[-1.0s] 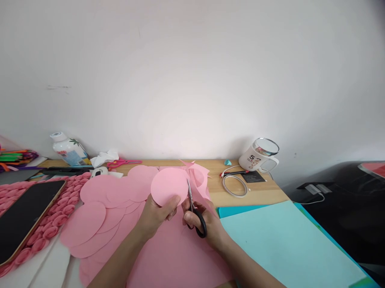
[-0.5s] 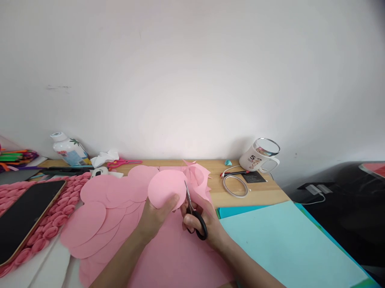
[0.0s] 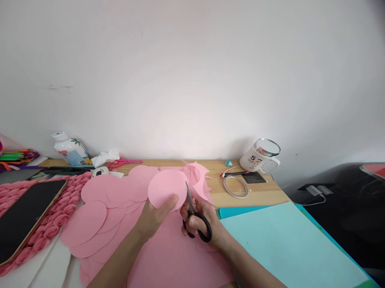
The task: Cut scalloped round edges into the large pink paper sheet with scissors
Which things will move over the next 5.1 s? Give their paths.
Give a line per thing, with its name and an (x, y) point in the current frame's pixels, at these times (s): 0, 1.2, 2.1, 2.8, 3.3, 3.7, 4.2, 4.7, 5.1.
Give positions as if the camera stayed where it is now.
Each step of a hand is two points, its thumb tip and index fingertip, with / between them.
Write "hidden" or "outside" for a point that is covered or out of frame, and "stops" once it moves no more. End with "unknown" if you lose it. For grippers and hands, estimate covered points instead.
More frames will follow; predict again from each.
right hand: (188, 220)/(188, 212) (182, 223)/(194, 214) (181, 225)/(194, 214) (181, 221)/(195, 213) (181, 218)/(195, 214) (181, 218)/(195, 214) (180, 224)/(193, 213) (183, 221)/(195, 213) (185, 217)/(195, 214)

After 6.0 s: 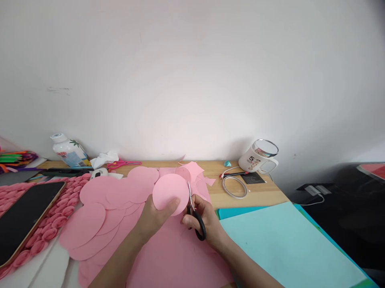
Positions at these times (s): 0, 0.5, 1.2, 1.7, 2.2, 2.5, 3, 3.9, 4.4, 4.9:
black-handled scissors: (192, 211) (193, 211) (194, 210) (195, 210) (197, 206) (197, 206) (213, 190) outside (238, 234) (228, 236)
pink paper circle: (171, 194) (171, 195) (171, 190) (171, 188) (161, 179) (139, 174) (119, 180) (133, 188) stops
pink paper scraps: (195, 175) (195, 175) (195, 175) (195, 175) (195, 175) (195, 175) (183, 194) hidden hidden hidden
left hand: (179, 197)/(180, 192) (178, 200)/(180, 193) (176, 196)/(177, 200) (175, 195)/(174, 202) (166, 185)/(172, 187) (145, 175)/(158, 181) (126, 173)/(140, 174) (180, 201)/(178, 191) (179, 201)/(177, 192) (177, 197)/(176, 191)
right hand: (182, 221)/(194, 214) (182, 221)/(194, 212) (184, 217)/(196, 212) (184, 213)/(196, 212) (188, 200)/(188, 192) (189, 200)/(190, 188) (202, 183)/(198, 183) outside (223, 227)/(223, 235) (214, 231)/(207, 236)

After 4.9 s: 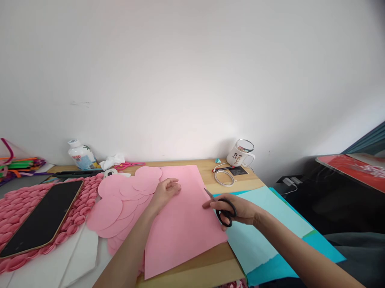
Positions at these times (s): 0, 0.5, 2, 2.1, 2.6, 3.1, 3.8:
black-handled scissors: (221, 206) (277, 141) (191, 192) (192, 191) (197, 186) (195, 189) (198, 187)
large pink paper sheet: (182, 218) (213, 133) (155, 179) (156, 182) (159, 183) (159, 186) (157, 191)
left hand: (181, 185)/(179, 182) (177, 182)/(175, 178) (168, 177)/(169, 178) (170, 178)/(170, 180) (181, 182)/(178, 184) (184, 181)/(187, 193) (187, 186)/(189, 186)
right hand: (210, 203)/(206, 209) (255, 140)/(252, 141) (186, 197)/(182, 194) (187, 194)/(185, 192) (190, 188)/(189, 184) (187, 190)/(190, 191) (189, 187)/(189, 184)

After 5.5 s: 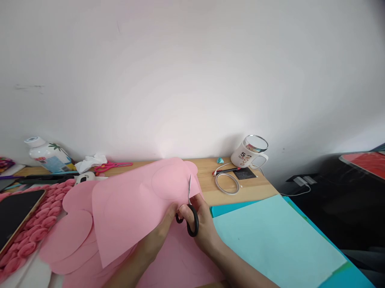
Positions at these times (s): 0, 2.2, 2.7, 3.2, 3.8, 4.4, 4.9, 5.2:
right hand: (179, 204)/(180, 202) (180, 205)/(184, 202) (180, 206)/(188, 185) (180, 206)/(187, 189) (178, 205)/(184, 192) stops

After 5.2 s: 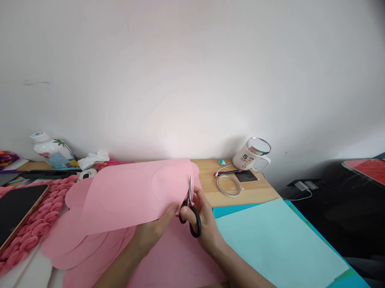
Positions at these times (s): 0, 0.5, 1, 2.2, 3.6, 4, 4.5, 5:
large pink paper sheet: (137, 193) (136, 192) (137, 191) (135, 188) (138, 183) (143, 175) (143, 180) (143, 180)
left hand: (178, 202)/(185, 213) (177, 202)/(182, 209) (177, 204)/(181, 196) (173, 203)/(178, 199) (176, 204)/(182, 208) (174, 202)/(175, 207) (175, 203)/(180, 194) (176, 203)/(181, 200)

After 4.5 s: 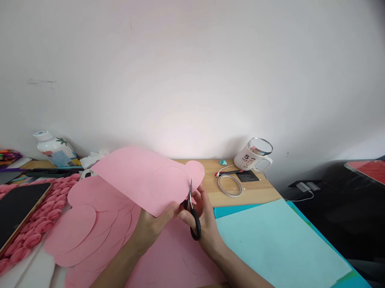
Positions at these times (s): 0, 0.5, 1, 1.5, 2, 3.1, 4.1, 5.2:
black-handled scissors: (191, 209) (191, 209) (191, 208) (187, 212) (190, 210) (188, 212) (188, 212) (186, 220)
large pink paper sheet: (146, 178) (145, 178) (144, 177) (140, 177) (147, 175) (145, 177) (145, 175) (200, 194)
left hand: (177, 202)/(182, 193) (178, 202)/(183, 199) (177, 201)/(179, 209) (174, 199)/(173, 203) (176, 200)/(176, 197) (179, 202)/(180, 201) (175, 202)/(178, 203) (172, 205)/(164, 217)
right hand: (179, 212)/(189, 186) (180, 212)/(190, 185) (181, 212)/(190, 185) (177, 215)/(186, 189) (178, 217)/(189, 187) (177, 219)/(185, 189) (176, 220)/(186, 185) (171, 221)/(181, 206)

